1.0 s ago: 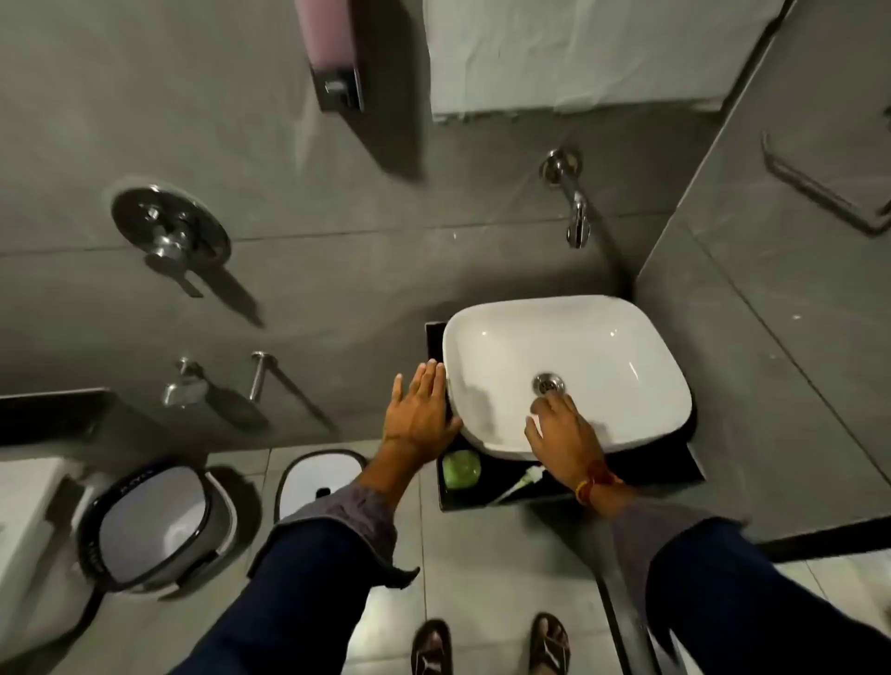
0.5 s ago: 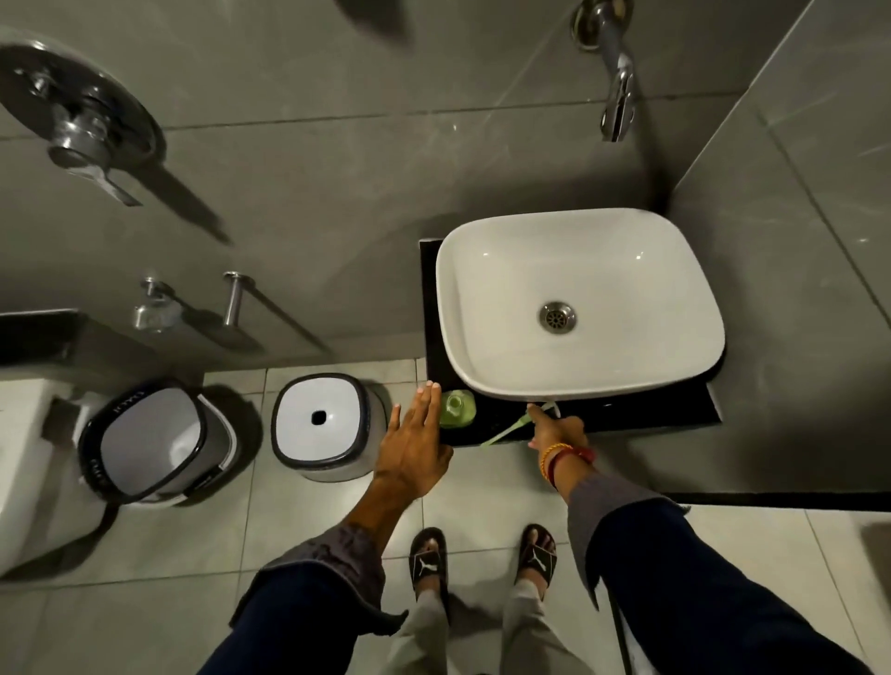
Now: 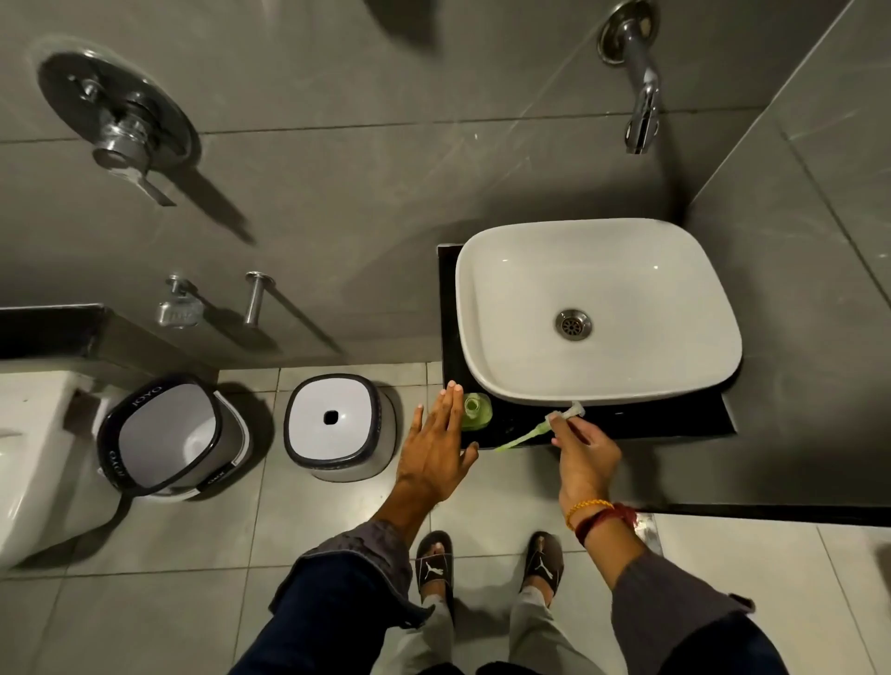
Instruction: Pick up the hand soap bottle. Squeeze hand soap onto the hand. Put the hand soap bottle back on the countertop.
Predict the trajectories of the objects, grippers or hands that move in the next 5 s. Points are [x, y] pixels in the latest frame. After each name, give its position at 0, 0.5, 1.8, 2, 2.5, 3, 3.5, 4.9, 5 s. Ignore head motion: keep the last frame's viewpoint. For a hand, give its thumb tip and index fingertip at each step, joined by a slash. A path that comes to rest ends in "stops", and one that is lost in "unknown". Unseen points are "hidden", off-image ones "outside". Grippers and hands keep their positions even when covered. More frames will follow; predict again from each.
white soap pump with tube: [553, 420] [500, 381] [470, 404] [466, 407] [467, 412] [467, 405] stops
right hand: [552, 418]/[559, 419] [489, 391]/[501, 378] [463, 403]/[470, 384] [465, 413]/[463, 390] [471, 415]/[465, 395] [461, 411]/[474, 393] [458, 405]/[480, 404] [473, 421]/[487, 416] [471, 425]/[487, 416]

